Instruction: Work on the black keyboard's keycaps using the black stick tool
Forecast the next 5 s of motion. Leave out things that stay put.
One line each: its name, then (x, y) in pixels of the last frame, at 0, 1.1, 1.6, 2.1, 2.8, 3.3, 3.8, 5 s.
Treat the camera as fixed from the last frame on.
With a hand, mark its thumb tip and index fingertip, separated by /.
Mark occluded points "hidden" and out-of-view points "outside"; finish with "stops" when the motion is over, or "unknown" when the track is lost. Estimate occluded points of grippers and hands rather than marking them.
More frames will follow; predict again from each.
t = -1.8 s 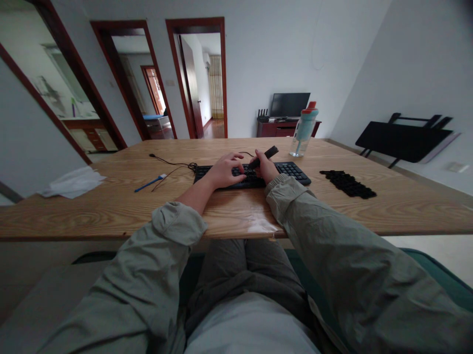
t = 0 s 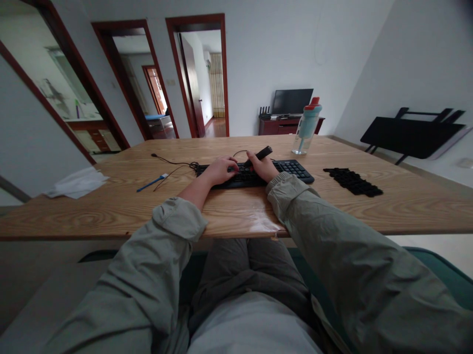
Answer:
black stick tool: (260, 155) (253, 168) (250, 156) (245, 153) (244, 153) (243, 150) (242, 148) (267, 149)
left hand: (235, 172)/(238, 173) (237, 175)/(238, 173) (237, 175)/(237, 172) (238, 176)/(239, 172) (236, 175)/(237, 172) (236, 175)/(237, 173) (237, 175)/(235, 174) (226, 169)/(225, 165)
right hand: (247, 151)/(249, 164) (240, 173)/(243, 172) (239, 165)/(242, 167) (236, 164)/(241, 166) (235, 164)/(239, 166) unknown

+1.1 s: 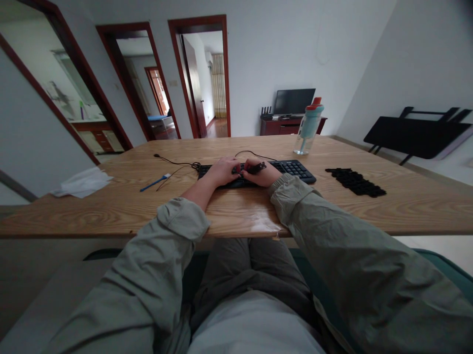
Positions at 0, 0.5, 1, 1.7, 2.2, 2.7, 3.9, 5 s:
black stick tool: (255, 168) (252, 156) (247, 154) (245, 153) (245, 151) (244, 148) (268, 149) (263, 153)
left hand: (239, 175)/(239, 173) (239, 175)/(238, 172) (239, 176)/(241, 172) (238, 176)/(239, 172) (238, 175)/(238, 173) (239, 175)/(237, 174) (228, 169)/(227, 165) (230, 169)/(232, 164)
right hand: (242, 173)/(245, 172) (241, 165)/(244, 168) (238, 164)/(242, 166) (237, 164)/(240, 166) unknown

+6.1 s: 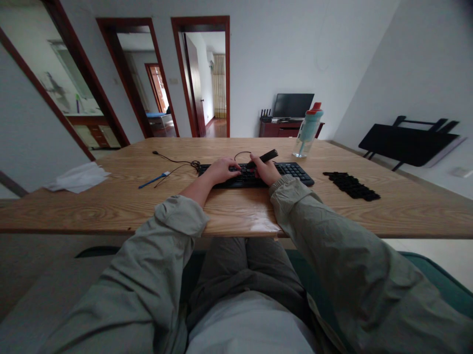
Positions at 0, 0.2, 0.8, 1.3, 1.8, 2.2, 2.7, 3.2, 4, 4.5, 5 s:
right hand: (249, 153)/(250, 165) (249, 154)/(250, 167) (250, 154)/(252, 166) (248, 154)/(253, 167) (247, 156)/(251, 168) (246, 152)/(248, 164) (246, 153)/(249, 165) (246, 154)/(249, 166) (245, 156)/(245, 162) (245, 156)/(245, 161) (243, 161)/(246, 166)

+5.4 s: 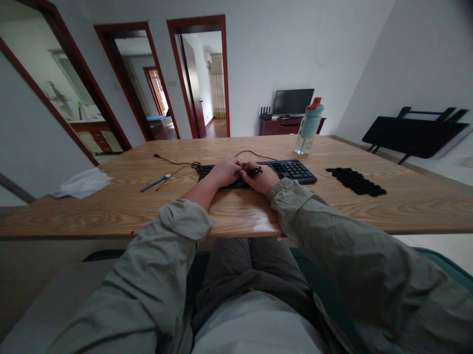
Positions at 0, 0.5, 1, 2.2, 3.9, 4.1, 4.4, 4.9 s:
black stick tool: (253, 171) (245, 173) (249, 159) (250, 152) (256, 147) (267, 149) (284, 147) (307, 142)
left hand: (241, 174)/(242, 176) (230, 172)/(233, 170) (234, 174)/(240, 172) (243, 171)/(244, 170) (229, 170)/(230, 168) stops
right hand: (241, 173)/(245, 171) (236, 174)/(240, 172) (238, 165)/(244, 168) (239, 160)/(244, 166) (249, 149)/(245, 154) (251, 143)/(243, 150) (271, 143)/(276, 149) (292, 137)/(299, 145)

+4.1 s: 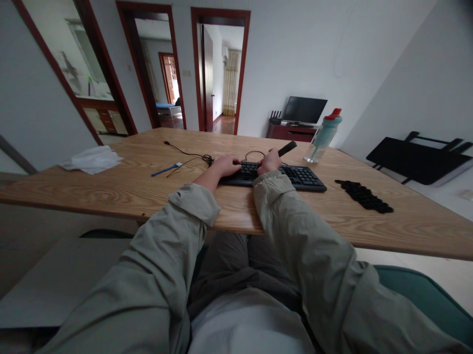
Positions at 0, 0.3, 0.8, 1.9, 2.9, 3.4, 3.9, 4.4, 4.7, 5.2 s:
black stick tool: (282, 151) (300, 152) (326, 149) (317, 193) (385, 216) (390, 211) (395, 207) (400, 201) (416, 192) (308, 161)
black keyboard cable: (207, 158) (207, 158) (207, 158) (207, 158) (207, 158) (207, 158) (207, 158) (203, 157) (200, 157) (196, 156)
left hand: (241, 166)/(240, 164) (240, 166)/(240, 164) (240, 166)/(240, 165) (240, 166)/(240, 164) (240, 166)/(240, 164) (240, 166)/(239, 164) (239, 166)/(240, 164) (235, 159)/(233, 159) (221, 158)/(219, 159) (199, 158)/(200, 158)
right hand: (267, 143)/(257, 148) (287, 145)/(292, 152) (311, 142)/(317, 152) (307, 200)/(306, 198) (374, 223)/(382, 219) unknown

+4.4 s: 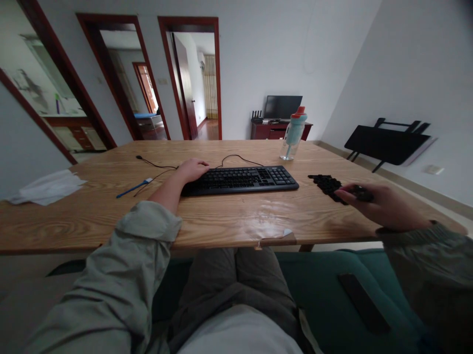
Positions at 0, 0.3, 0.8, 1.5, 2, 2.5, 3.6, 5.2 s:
black stick tool: (360, 194) (365, 187) (270, 166) (284, 164) (273, 170) (261, 171) (243, 168) (227, 163)
black keyboard cable: (176, 169) (173, 169) (168, 169) (156, 165) (152, 162) (163, 167) (171, 170) (171, 170)
left hand: (209, 168)/(208, 168) (195, 168)/(194, 169) (172, 171)/(174, 171) (163, 170)/(163, 167) (156, 168)/(156, 165) (162, 171)/(162, 168) (212, 172)/(211, 171) (220, 181)/(220, 178)
right hand: (338, 194)/(339, 197) (324, 186)/(310, 191) (243, 166)/(246, 169) (263, 159)/(265, 158) (251, 165)/(254, 163) (240, 172)/(242, 174) (226, 174)/(230, 175) (217, 175)/(219, 174)

